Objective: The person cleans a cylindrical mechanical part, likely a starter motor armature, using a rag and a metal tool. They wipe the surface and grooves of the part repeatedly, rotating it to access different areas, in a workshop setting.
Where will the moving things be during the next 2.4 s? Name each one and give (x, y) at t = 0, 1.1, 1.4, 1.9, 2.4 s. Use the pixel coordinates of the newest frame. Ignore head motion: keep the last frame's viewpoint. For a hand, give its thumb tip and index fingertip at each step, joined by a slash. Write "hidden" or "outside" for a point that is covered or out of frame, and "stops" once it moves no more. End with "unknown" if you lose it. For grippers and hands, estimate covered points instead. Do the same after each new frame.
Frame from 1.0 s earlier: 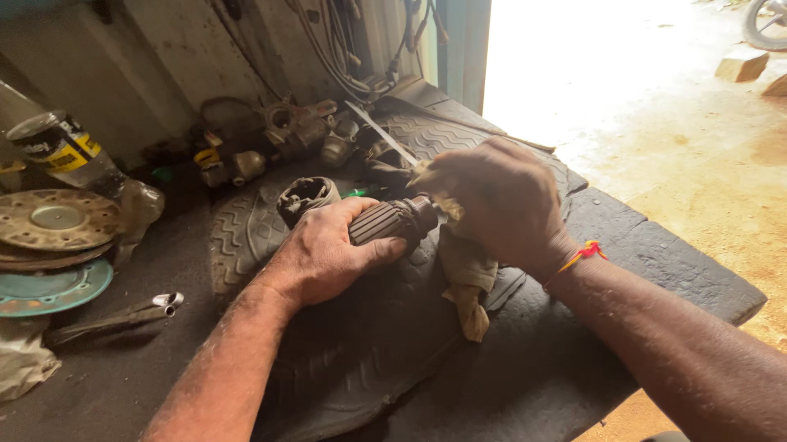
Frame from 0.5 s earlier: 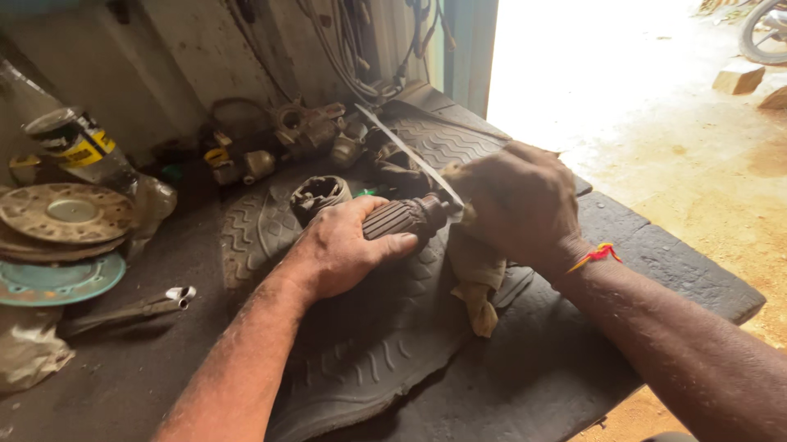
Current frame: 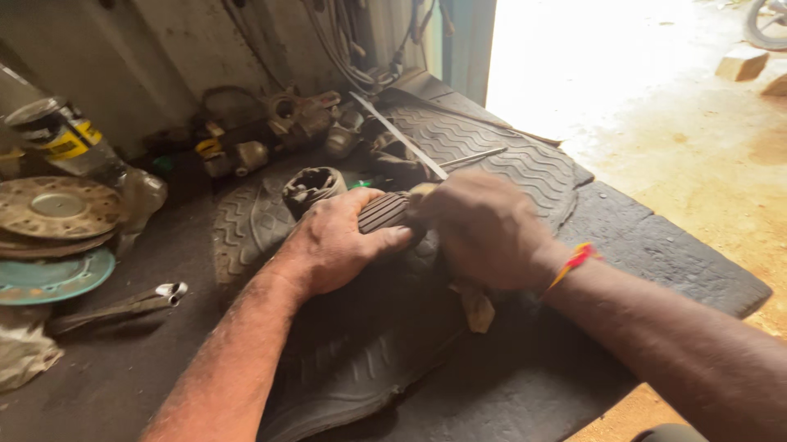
grooved cylindrical motor armature: (386, 212) (400, 212) (404, 224) (391, 225) (406, 221)
dirty beige rag: (473, 301) (466, 245) (471, 243) (469, 301) (464, 252)
left hand: (411, 236)/(394, 209) (421, 259)/(378, 190) (425, 264)/(394, 211) (430, 262)/(390, 220) (430, 262)/(387, 221)
right hand: (438, 218)/(423, 209) (462, 179)/(470, 162) (478, 163)/(472, 153) (432, 211)/(418, 196) (445, 206)/(431, 185)

